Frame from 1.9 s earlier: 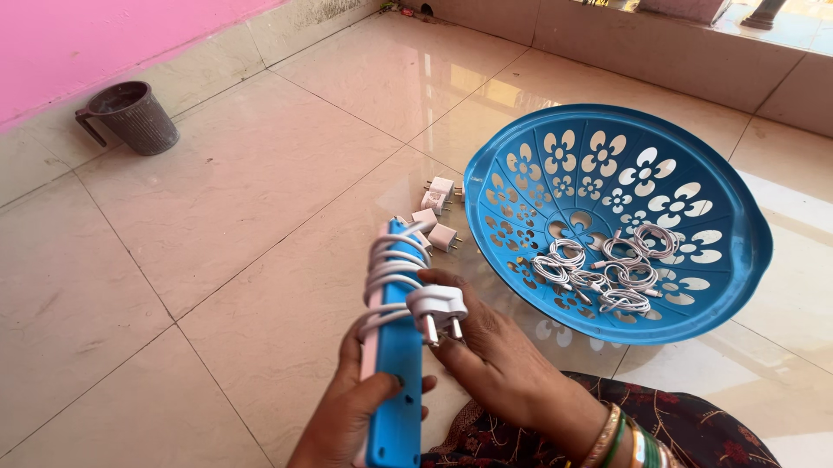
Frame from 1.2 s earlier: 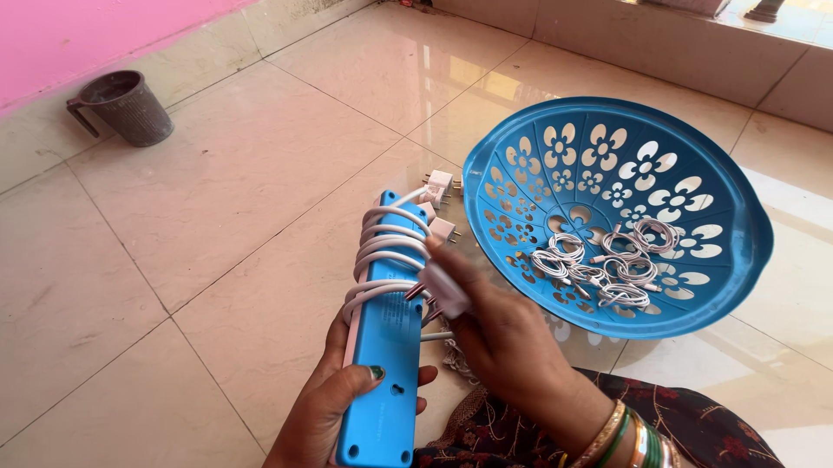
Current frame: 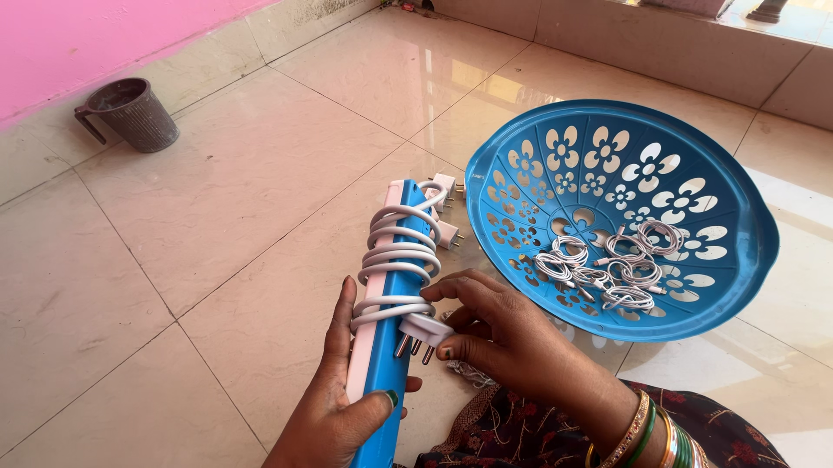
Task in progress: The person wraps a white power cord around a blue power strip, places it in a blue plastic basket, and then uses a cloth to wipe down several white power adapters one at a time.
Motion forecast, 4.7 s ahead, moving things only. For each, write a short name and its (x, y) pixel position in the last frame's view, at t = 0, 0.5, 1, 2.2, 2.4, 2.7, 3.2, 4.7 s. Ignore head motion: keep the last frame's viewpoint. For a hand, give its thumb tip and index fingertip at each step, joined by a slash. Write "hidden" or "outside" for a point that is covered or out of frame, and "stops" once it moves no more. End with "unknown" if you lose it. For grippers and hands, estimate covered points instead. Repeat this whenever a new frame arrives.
blue and white power strip with white cord: (388, 325) (388, 324) (387, 329) (407, 344) (403, 349) (399, 347) (409, 341) (418, 324)
left hand: (377, 405)/(345, 279) (376, 402)/(341, 280) (376, 392)/(344, 290) (399, 346)/(386, 299) (391, 346)/(380, 303) (397, 346)/(384, 308) (406, 358)/(361, 319) (412, 390)/(387, 303)
right hand: (440, 347)/(428, 290) (438, 352)/(431, 300) (430, 406)/(421, 337) (429, 325)/(445, 311) (424, 357)/(418, 306) (424, 346)/(421, 307) (426, 332)/(441, 300) (532, 261)/(531, 210)

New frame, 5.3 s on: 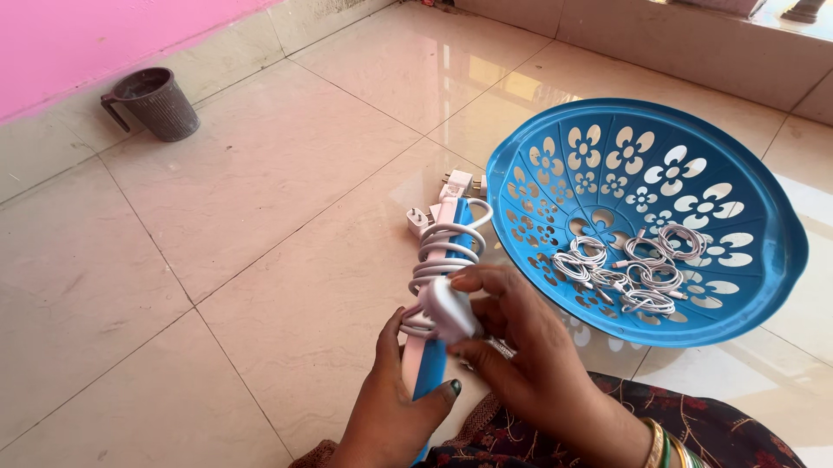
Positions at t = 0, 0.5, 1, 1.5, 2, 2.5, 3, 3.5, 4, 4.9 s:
blue and white power strip with white cord: (431, 325) (428, 304) (432, 302) (437, 309) (426, 304) (429, 304) (427, 300) (423, 273) (411, 283) (477, 333)
left hand: (454, 383)/(396, 309) (419, 391)/(379, 289) (424, 389)/(393, 290) (419, 389)/(410, 316) (414, 379)/(392, 280) (424, 379)/(384, 280) (425, 369)/(373, 275) (422, 358)/(364, 258) (412, 368)/(389, 281) (426, 432)/(428, 390)
right hand: (456, 346)/(461, 283) (446, 338)/(441, 269) (459, 322)/(473, 292) (448, 330)/(465, 305) (436, 341)/(437, 306) (459, 317)/(455, 293) (445, 332)/(454, 301) (424, 348)/(459, 289) (388, 346)/(424, 278) (519, 423)/(469, 297)

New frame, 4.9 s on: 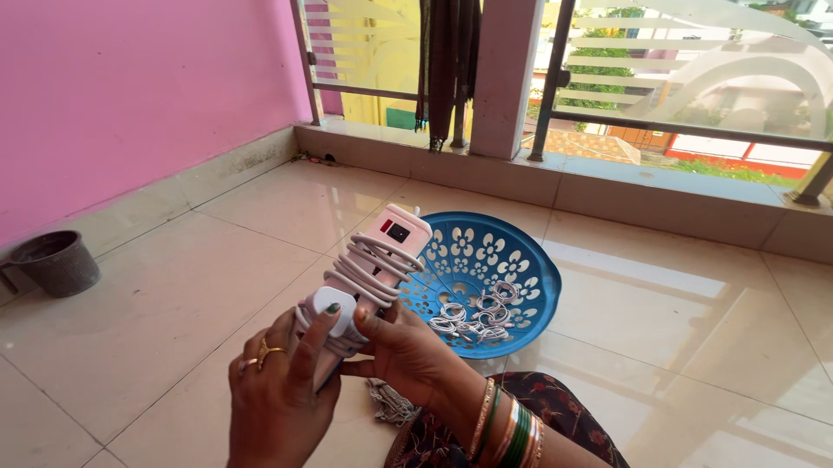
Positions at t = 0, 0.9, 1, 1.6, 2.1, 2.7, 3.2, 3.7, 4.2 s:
blue and white power strip with white cord: (346, 296) (432, 290) (443, 290) (461, 309) (458, 308) (506, 240) (478, 237) (471, 249) (472, 267)
left hand: (331, 373)/(325, 311) (425, 348)/(380, 302) (442, 351)/(402, 286) (482, 429)/(403, 254) (439, 431)/(355, 208) (542, 275)/(486, 108) (488, 252)/(448, 194) (477, 260)/(458, 225) (473, 271)/(470, 252)
right hand: (361, 312)/(344, 291) (454, 314)/(432, 262) (484, 297)/(447, 256) (535, 322)/(463, 278) (577, 341)/(455, 256) (597, 214)/(494, 205) (544, 221)/(497, 222) (519, 229)/(497, 237) (511, 258)/(505, 261)

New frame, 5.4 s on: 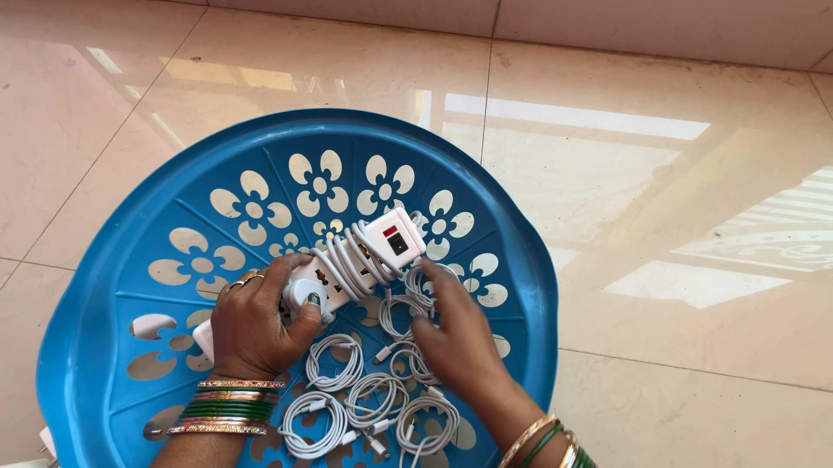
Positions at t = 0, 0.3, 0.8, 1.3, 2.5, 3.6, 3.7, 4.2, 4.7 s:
blue and white power strip with white cord: (316, 282) (315, 282) (314, 283) (314, 286) (313, 286) (308, 283) (306, 285) (295, 300) (288, 307)
left hand: (311, 299)/(305, 258) (319, 303)/(310, 260) (318, 305)/(306, 260) (325, 313)/(309, 263) (346, 326)/(314, 277) (316, 299)/(300, 250) (305, 291)/(288, 255) (278, 271)/(272, 261) (273, 281)/(273, 289)
right hand: (420, 320)/(422, 258) (388, 365)/(382, 319) (387, 387)/(395, 343) (350, 399)/(365, 340) (358, 392)/(342, 368) (356, 402)/(339, 379) stops

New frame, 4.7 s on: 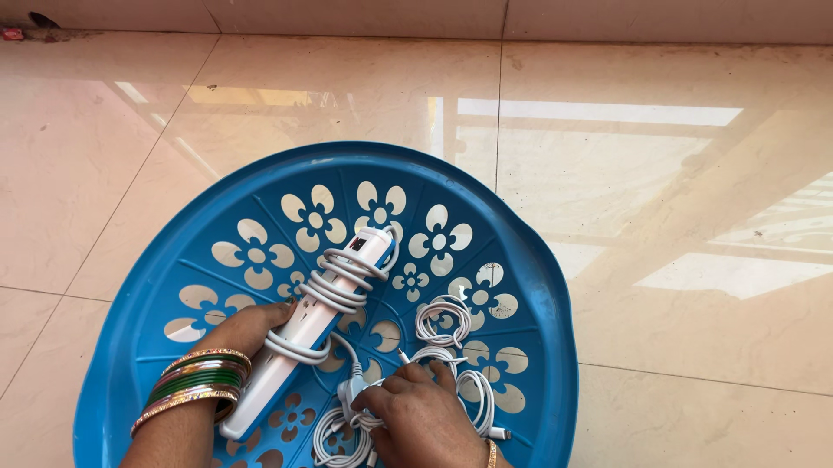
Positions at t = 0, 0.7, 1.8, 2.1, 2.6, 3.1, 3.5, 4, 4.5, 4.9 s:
blue and white power strip with white cord: (307, 330) (296, 368) (295, 377) (292, 378) (294, 375) (294, 370) (295, 369) (302, 371) (317, 365) (312, 366)
bunch of coiled white charging cables: (416, 390) (410, 395) (412, 404) (411, 408) (409, 407) (407, 407) (407, 406) (401, 410) stops
left hand: (291, 306)/(292, 312) (262, 342)/(269, 356) (359, 459)/(344, 410) (363, 451)/(343, 414) (319, 416)/(265, 347) (325, 415)/(275, 344) (328, 405)/(255, 354) (331, 414)/(269, 365) (333, 422)/(287, 342) (323, 422)/(318, 350)
right hand: (378, 433)/(355, 411) (374, 427)/(351, 407) (389, 394)/(378, 368) (388, 397)/(376, 369) outside/(326, 467) outside (376, 413)/(368, 375) (368, 458)/(341, 420) (359, 467)/(344, 413) (360, 436)/(347, 386)

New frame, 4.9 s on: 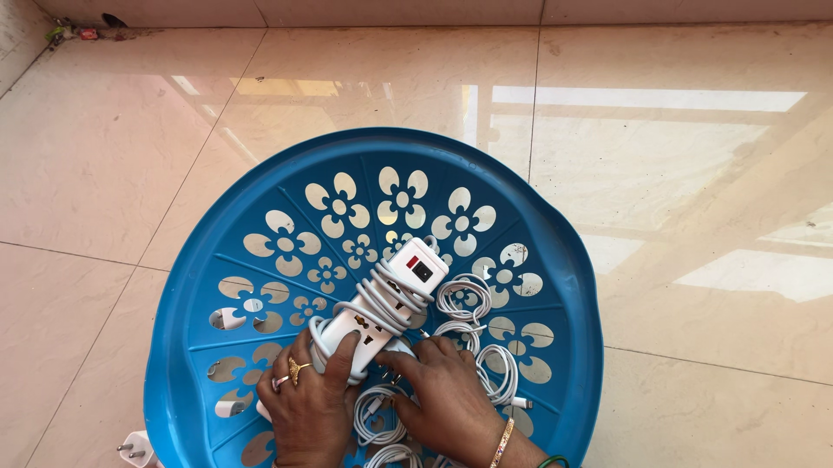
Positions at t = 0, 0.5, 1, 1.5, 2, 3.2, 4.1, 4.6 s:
blue and white power strip with white cord: (351, 335) (354, 328) (359, 331) (341, 299) (342, 306) (332, 302) stops
left hand: (360, 389)/(356, 321) (354, 368)/(330, 304) (372, 373)/(327, 294) (359, 338)/(302, 273) (363, 353)/(299, 270) (350, 413)/(305, 339) outside outside
right hand: (395, 404)/(383, 357) (411, 406)/(386, 349) (406, 403)/(388, 339) (401, 407)/(397, 339) (394, 406)/(389, 338) (380, 404)/(367, 342) outside outside

